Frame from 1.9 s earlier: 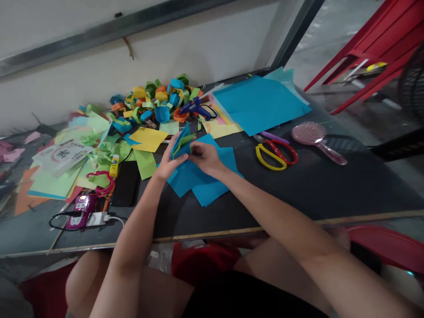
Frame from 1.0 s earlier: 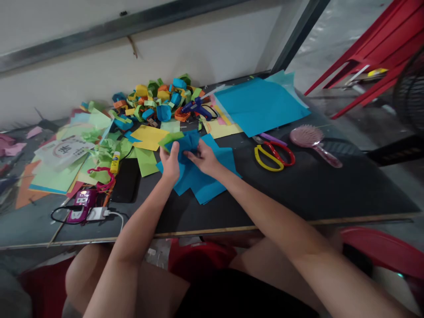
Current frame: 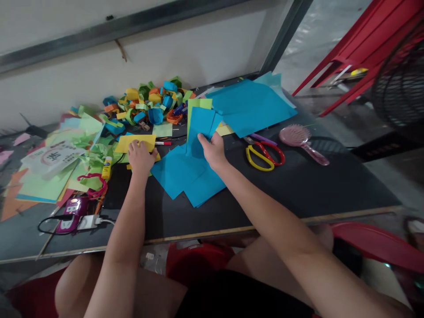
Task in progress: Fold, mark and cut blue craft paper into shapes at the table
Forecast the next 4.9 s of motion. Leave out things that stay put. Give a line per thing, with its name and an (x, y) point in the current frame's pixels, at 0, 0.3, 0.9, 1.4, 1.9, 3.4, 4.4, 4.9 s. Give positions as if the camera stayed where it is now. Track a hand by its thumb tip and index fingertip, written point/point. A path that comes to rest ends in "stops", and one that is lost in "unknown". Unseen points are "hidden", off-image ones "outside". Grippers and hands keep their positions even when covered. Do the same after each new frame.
bundle of blue and green paper cuttings: (201, 125) (199, 129) (186, 120) (185, 137) (198, 125) (192, 133) (179, 138) (186, 137)
yellow paper rectangle: (136, 143) (140, 136) (188, 141) (187, 145) (197, 131) (193, 120) (178, 125) (190, 122)
small blue paper rectangle: (124, 144) (124, 144) (124, 144) (124, 144) (133, 141) (194, 140) (178, 135) (178, 139)
green paper rectangle: (138, 168) (138, 168) (138, 168) (138, 168) (138, 168) (140, 163) (181, 156) (185, 149)
left hand: (155, 149)/(146, 143) (140, 144)/(141, 134) (182, 160)/(191, 157) (186, 157)/(181, 139) (149, 152)/(146, 149) (144, 157)/(129, 151) (182, 147)/(172, 151) (131, 151)/(126, 141)
right hand: (198, 132)/(200, 137) (196, 135)/(199, 140) (193, 138)/(183, 137) (181, 152)/(177, 148) (190, 140)/(191, 139) (193, 138)/(204, 144) (182, 149)/(182, 154) unknown

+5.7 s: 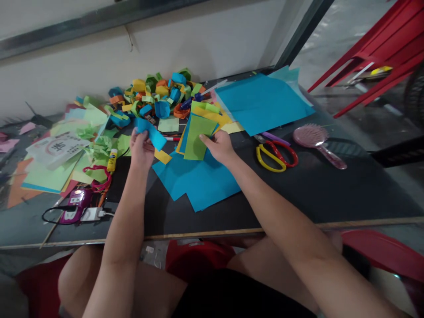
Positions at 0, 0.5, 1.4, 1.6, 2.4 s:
blue paper strip: (151, 133) (164, 132) (144, 150) (155, 151) (183, 210)
left hand: (143, 126)/(146, 130) (168, 131)/(164, 138) (145, 135)/(150, 128) (156, 133)/(166, 132) (180, 208)/(195, 208)

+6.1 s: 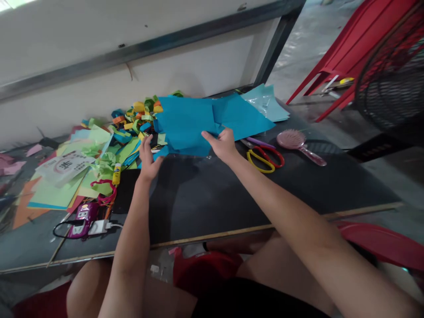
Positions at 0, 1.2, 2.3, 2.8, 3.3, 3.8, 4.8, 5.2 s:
blue paper strip: (159, 155) (153, 162) (153, 162) (153, 162) (160, 155) (158, 148) (192, 185) (189, 181)
bunch of square blue paper sheets: (187, 126) (191, 156) (190, 145) (128, 147) stops
large blue paper sheet: (242, 116) (242, 116) (242, 116) (242, 116) (236, 116) (216, 173) (211, 198) (191, 153)
left hand: (166, 154)/(154, 138) (179, 156)/(176, 159) unknown
right hand: (200, 131)/(215, 141) (196, 142)/(191, 145) (195, 152)/(198, 148) (211, 145)/(215, 134) (235, 136)/(228, 132) (198, 206)/(188, 206) (211, 171)/(220, 165) (207, 148)/(215, 152)

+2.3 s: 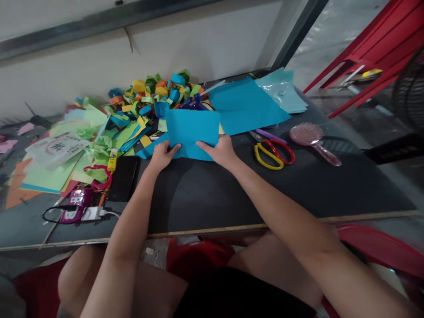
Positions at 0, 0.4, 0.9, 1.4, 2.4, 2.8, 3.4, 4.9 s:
blue paper strip: (150, 148) (150, 148) (158, 142) (156, 134) (191, 177) (188, 174) (191, 170) (190, 176)
bunch of square blue paper sheets: (192, 133) (125, 132) (127, 134) stops
large blue paper sheet: (247, 105) (247, 105) (247, 102) (221, 165) (210, 192) (193, 142) (186, 138) (186, 141)
right hand: (197, 141)/(201, 138) (215, 135)/(220, 123) (242, 126)/(235, 122) (196, 199)/(185, 198) (212, 163)/(222, 158) (211, 138)/(219, 142) (196, 162)/(193, 149) (208, 179)/(211, 177)

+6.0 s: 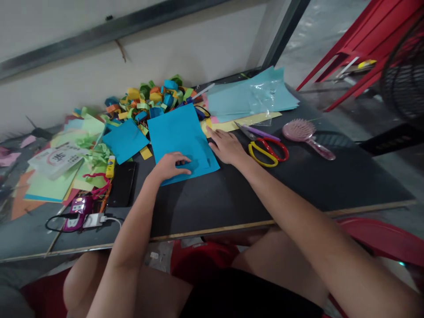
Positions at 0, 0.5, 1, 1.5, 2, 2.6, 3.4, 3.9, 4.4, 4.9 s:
blue paper strip: (187, 171) (177, 173) stops
narrow yellow paper strip: (208, 126) (215, 133) (218, 132) (213, 131) (222, 132) stops
left hand: (190, 172)/(190, 163) (180, 161)/(181, 154) (164, 147)/(166, 145) (165, 150)/(167, 148) (175, 154)/(167, 157) (168, 149)/(161, 161) (150, 142)/(152, 156) (153, 142)/(153, 155) (158, 145)/(154, 157) (158, 146)/(154, 158)
right hand: (211, 143)/(208, 125) (219, 142)/(224, 134) (217, 141)/(220, 139) (219, 141)/(219, 141) (224, 140)/(223, 134) (207, 152)/(207, 150) (216, 144)/(215, 145) (212, 149)/(211, 149) stops

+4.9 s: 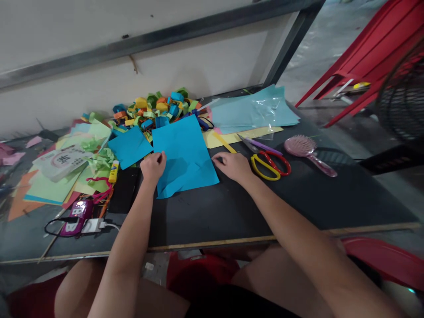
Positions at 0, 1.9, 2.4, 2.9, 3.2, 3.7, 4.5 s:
large blue paper sheet: (184, 155) (184, 155) (184, 155) (184, 155) (184, 155) (183, 157) (183, 164)
clear plastic ruler: hidden hidden (218, 150) (208, 151) (205, 150) (218, 144) (224, 143)
right hand: (214, 160)/(213, 160) (216, 156)/(214, 156) (215, 152)/(212, 152) (209, 161)/(206, 157) (207, 162)/(205, 158) (215, 153)/(212, 150) (219, 151)/(215, 145)

